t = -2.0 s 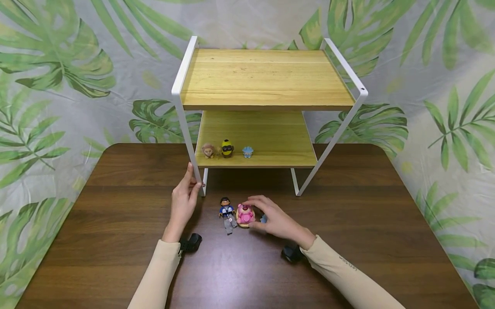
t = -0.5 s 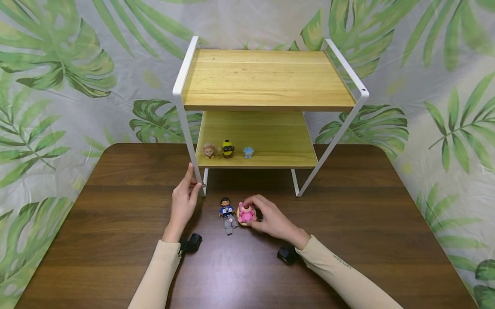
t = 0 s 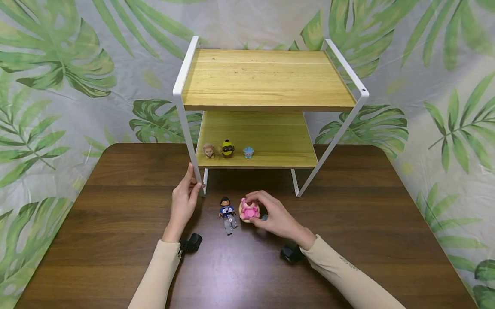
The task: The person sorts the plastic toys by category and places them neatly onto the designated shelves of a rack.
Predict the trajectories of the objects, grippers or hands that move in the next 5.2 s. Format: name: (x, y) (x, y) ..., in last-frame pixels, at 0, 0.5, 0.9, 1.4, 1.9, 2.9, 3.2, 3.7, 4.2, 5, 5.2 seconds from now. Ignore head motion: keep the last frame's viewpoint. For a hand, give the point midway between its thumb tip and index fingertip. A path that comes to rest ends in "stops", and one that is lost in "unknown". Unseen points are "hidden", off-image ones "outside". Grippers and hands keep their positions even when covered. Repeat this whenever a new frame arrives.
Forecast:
pink bear toy on a round tan base: (249, 210) (255, 203) (260, 198) (263, 194) (267, 188) (270, 174) (272, 167) (275, 157) (275, 152) (272, 149) (272, 149)
right hand: (251, 210) (257, 202) (260, 197) (265, 193) (269, 187) (273, 172) (275, 165) (278, 155) (277, 150) (274, 146) (274, 145)

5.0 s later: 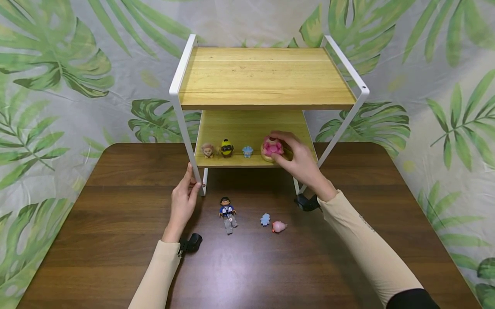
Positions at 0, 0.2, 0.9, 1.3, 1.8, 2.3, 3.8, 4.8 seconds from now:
right hand: (273, 145) (274, 144) (282, 148) (288, 155) (288, 164) (282, 180) (267, 217) (265, 218)

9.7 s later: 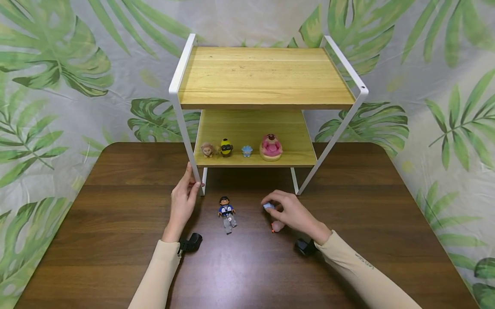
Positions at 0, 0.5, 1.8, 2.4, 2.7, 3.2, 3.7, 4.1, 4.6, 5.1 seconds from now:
small light blue figurine: (268, 206) (269, 205) (276, 188) (284, 178) (288, 171) (293, 160) (293, 155) (294, 151) stops
right hand: (267, 206) (268, 206) (278, 187) (286, 177) (289, 171) (293, 160) (295, 153) (295, 150) stops

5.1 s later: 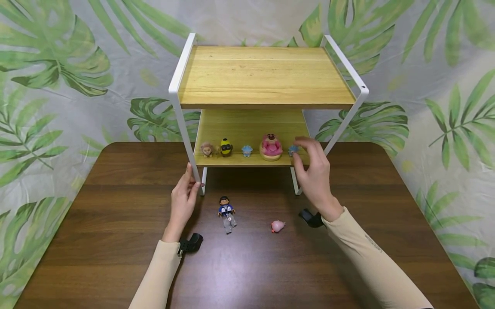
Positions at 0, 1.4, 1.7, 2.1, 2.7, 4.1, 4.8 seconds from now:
small pink bird toy: (277, 226) (277, 226) (277, 226) (277, 226) (278, 225) (273, 205) (274, 191)
right hand: (296, 147) (287, 189) (286, 197) (282, 205) (275, 220) (273, 206) (275, 193)

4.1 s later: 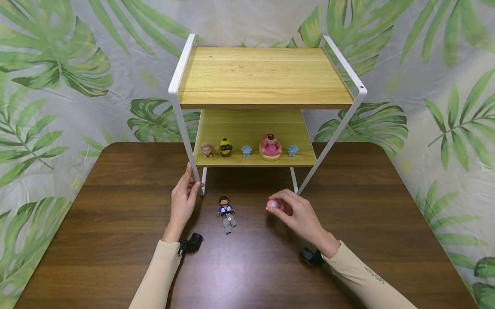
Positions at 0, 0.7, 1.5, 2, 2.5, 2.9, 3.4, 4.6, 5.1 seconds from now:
small pink bird toy: (272, 205) (274, 191) (272, 184) (272, 176) (270, 170) (268, 163) (263, 155) (246, 124) (237, 108)
right hand: (272, 206) (275, 193) (274, 186) (273, 178) (272, 170) (271, 163) (265, 155) (249, 124) (241, 107)

